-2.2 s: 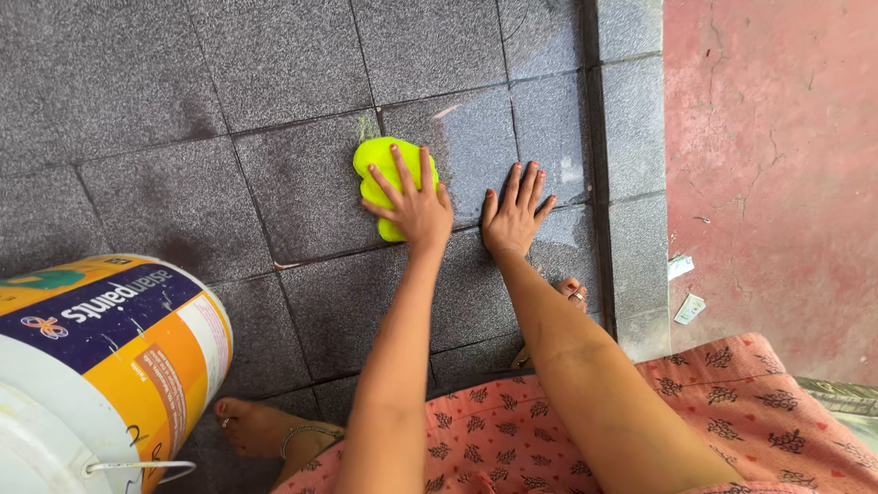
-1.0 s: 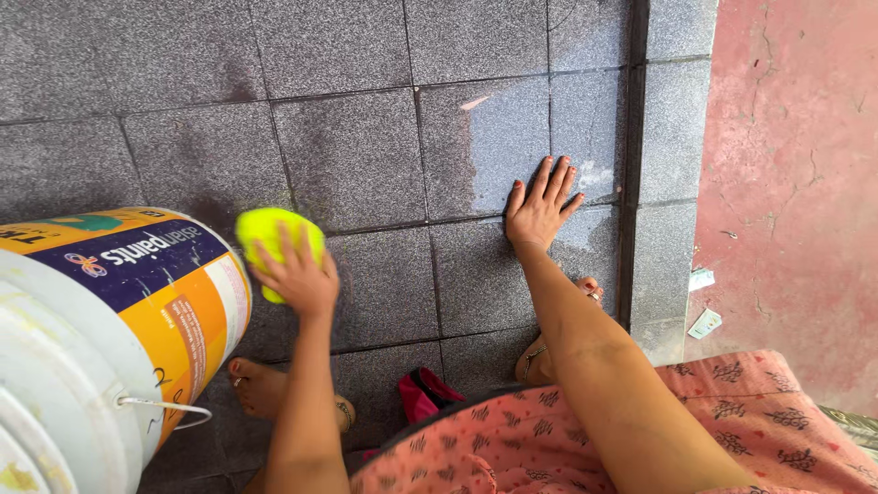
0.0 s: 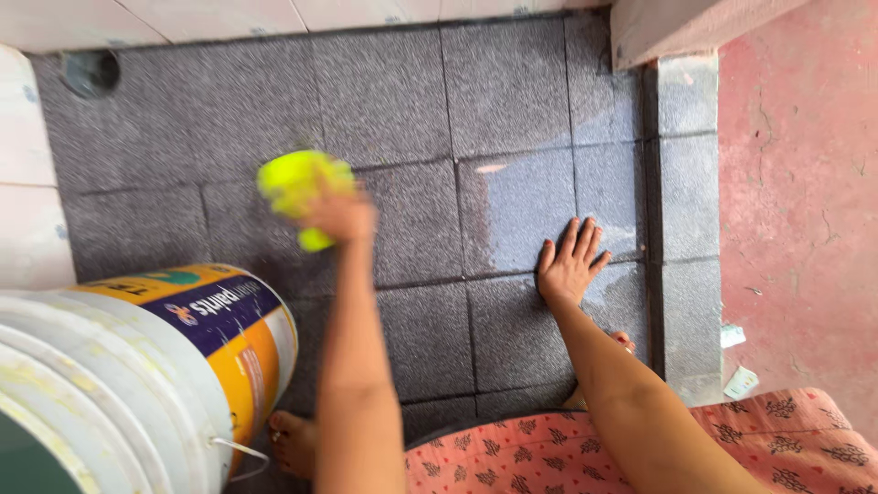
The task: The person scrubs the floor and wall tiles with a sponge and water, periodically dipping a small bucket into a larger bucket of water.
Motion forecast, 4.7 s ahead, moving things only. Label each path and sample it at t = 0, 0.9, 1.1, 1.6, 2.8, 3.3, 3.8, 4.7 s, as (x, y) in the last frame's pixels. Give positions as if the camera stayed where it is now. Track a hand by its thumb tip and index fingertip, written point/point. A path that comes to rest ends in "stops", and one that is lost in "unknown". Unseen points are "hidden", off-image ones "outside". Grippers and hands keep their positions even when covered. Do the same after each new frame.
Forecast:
neon yellow mesh scrubber: (305, 192) (209, 172) (377, 111) (366, 84) (263, 159) (494, 314) (385, 156) (217, 185)
left hand: (361, 185)/(313, 167) (259, 157)/(208, 137) (407, 132)/(387, 91) (392, 106)/(370, 72) (285, 185)/(249, 156) (488, 350)/(507, 334) (401, 184)/(381, 155) (240, 190)/(212, 168)

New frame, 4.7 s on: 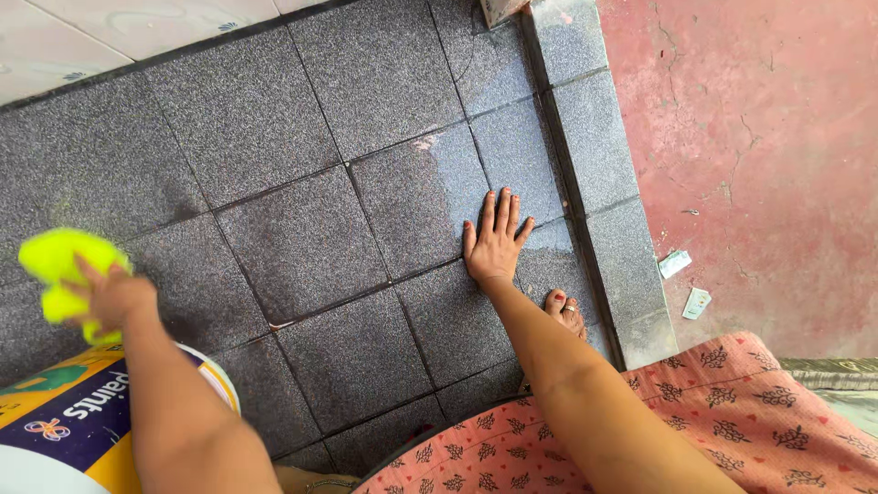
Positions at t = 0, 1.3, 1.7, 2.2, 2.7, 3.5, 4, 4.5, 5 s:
neon yellow mesh scrubber: (73, 274) (113, 281) (402, 270) (158, 283) (387, 266) outside stops
teal plastic mug: hidden hidden hidden hidden hidden outside outside outside (516, 365)
left hand: (126, 257)/(86, 242) (165, 280)/(140, 258) (425, 293)/(429, 266) (220, 272)/(190, 246) (413, 283)/(425, 247) (132, 489)/(86, 381) (109, 420)/(111, 412) outside (529, 366)/(519, 366)
right hand: (468, 222)/(494, 194) (468, 221)/(492, 192) (470, 220)/(495, 190) (473, 219)/(496, 189) (468, 212)/(494, 182) (568, 288)/(586, 266) (597, 197)/(598, 164) (556, 145)/(566, 112) (506, 208)/(481, 229)

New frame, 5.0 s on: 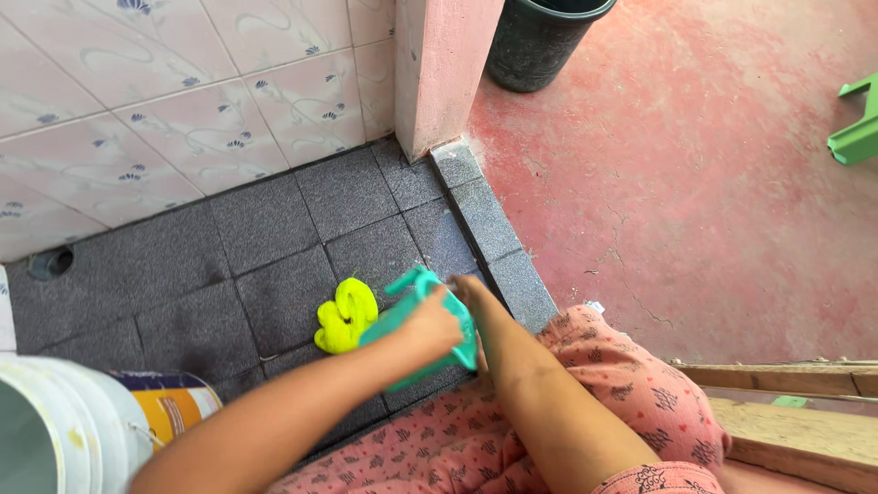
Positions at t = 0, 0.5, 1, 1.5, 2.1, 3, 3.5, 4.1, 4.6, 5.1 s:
neon yellow mesh scrubber: (346, 316) (346, 316) (346, 316) (346, 316) (346, 316) (209, 388) (182, 393) (170, 386) (165, 293) (156, 181)
teal plastic mug: (423, 332) (406, 262) (347, 264) (339, 385) (375, 360) (479, 295) (85, 235) outside stops
left hand: (439, 343)/(433, 346) (407, 288)/(402, 294) (333, 289)/(339, 289) (279, 448)/(277, 431) (309, 364)/(303, 348) (316, 392)/(297, 379) (320, 389)/(301, 376) (315, 380)/(296, 373) (304, 334)/(287, 324) (313, 249)/(314, 239)
right hand: (443, 263)/(431, 286) (464, 233)/(469, 211) (396, 280)/(378, 278) (335, 429)/(335, 420) (409, 371)/(415, 371) (441, 285)/(441, 280) (108, 308)/(70, 312) (201, 283)/(187, 259) (406, 266)/(420, 240) (412, 275)/(426, 246)

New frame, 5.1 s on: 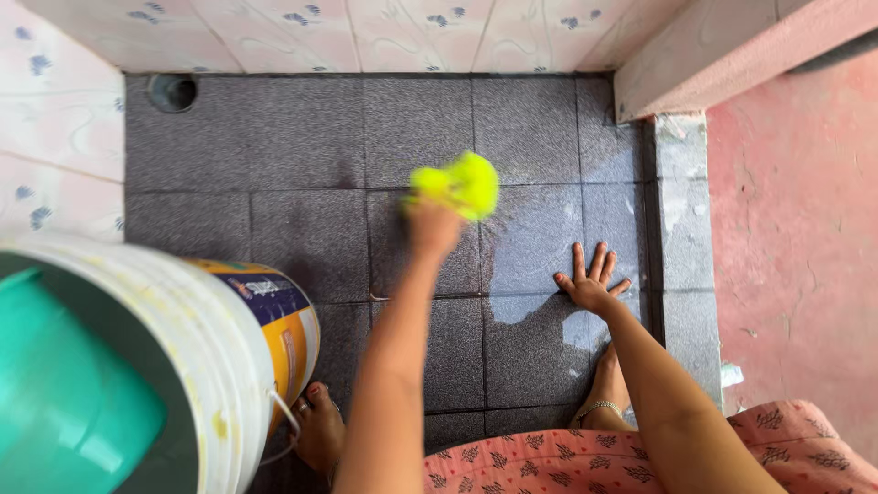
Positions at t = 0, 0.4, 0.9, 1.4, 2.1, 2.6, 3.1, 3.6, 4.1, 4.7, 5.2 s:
neon yellow mesh scrubber: (457, 188) (202, 198) (410, 96) (443, 106) (303, 102) (202, 159) (341, 91) (567, 148) (276, 109) (305, 169) (475, 202)
left hand: (463, 215)/(466, 202) (261, 178)/(219, 180) (453, 126)/(439, 99) (441, 146)/(441, 123) (349, 121)/(319, 108) (252, 176)/(226, 161) (393, 110)/(360, 91) (565, 196)/(583, 164) (316, 144)/(297, 107) (360, 184)/(322, 162) (479, 249)/(481, 221)

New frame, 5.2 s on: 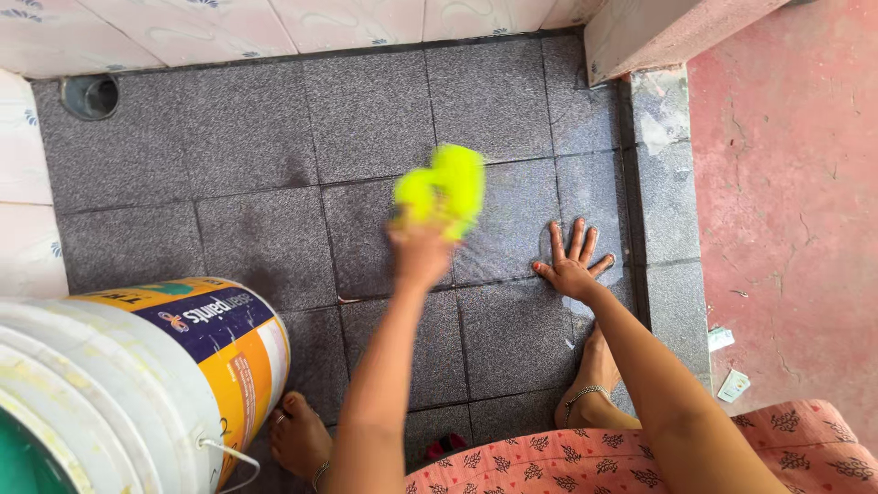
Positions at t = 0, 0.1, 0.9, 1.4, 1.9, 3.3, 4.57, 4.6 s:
neon yellow mesh scrubber: (442, 189) (346, 180) (252, 94) (564, 177) (564, 177) (594, 206) (599, 196) (596, 211)
left hand: (451, 240)/(449, 210) (382, 226)/(356, 198) (321, 129)/(294, 96) (518, 224)/(518, 189) (391, 273)/(364, 247) stops
right hand: (533, 266)/(553, 226) (532, 266)/(553, 226) (530, 270)/(549, 232) (529, 269)/(550, 234) (531, 266)/(551, 233) (564, 203)/(599, 182) (572, 206)/(590, 186) (569, 220)/(589, 199)

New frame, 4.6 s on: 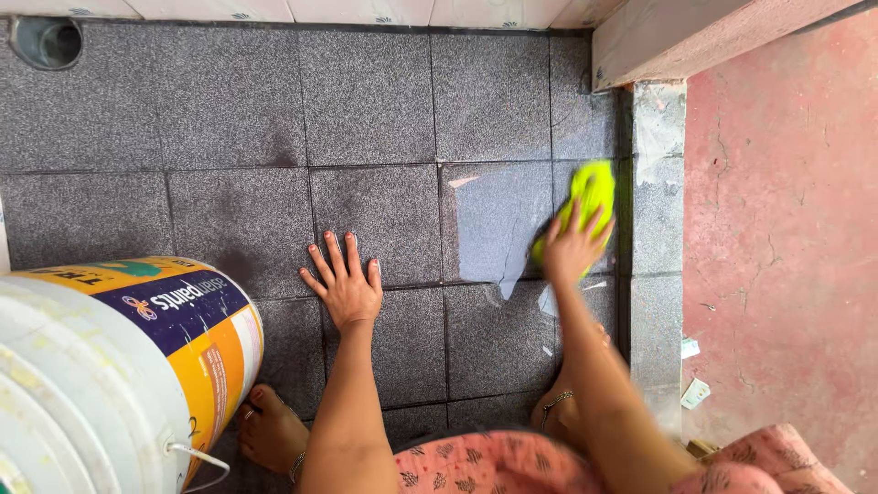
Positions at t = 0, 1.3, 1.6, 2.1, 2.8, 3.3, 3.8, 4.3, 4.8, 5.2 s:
neon yellow mesh scrubber: (582, 210) (460, 254) (435, 174) (479, 209) (573, 177) (422, 346) (563, 140) (594, 276) (437, 234) (437, 234)
right hand: (555, 217)/(576, 197) (443, 280)/(442, 251) (444, 196)/(434, 176) (447, 232)/(457, 204) (548, 195)/(557, 174) (451, 370)/(420, 360) (536, 161)/(545, 136) (560, 267)/(580, 253) (490, 230)/(508, 207) (526, 243)/(547, 222)

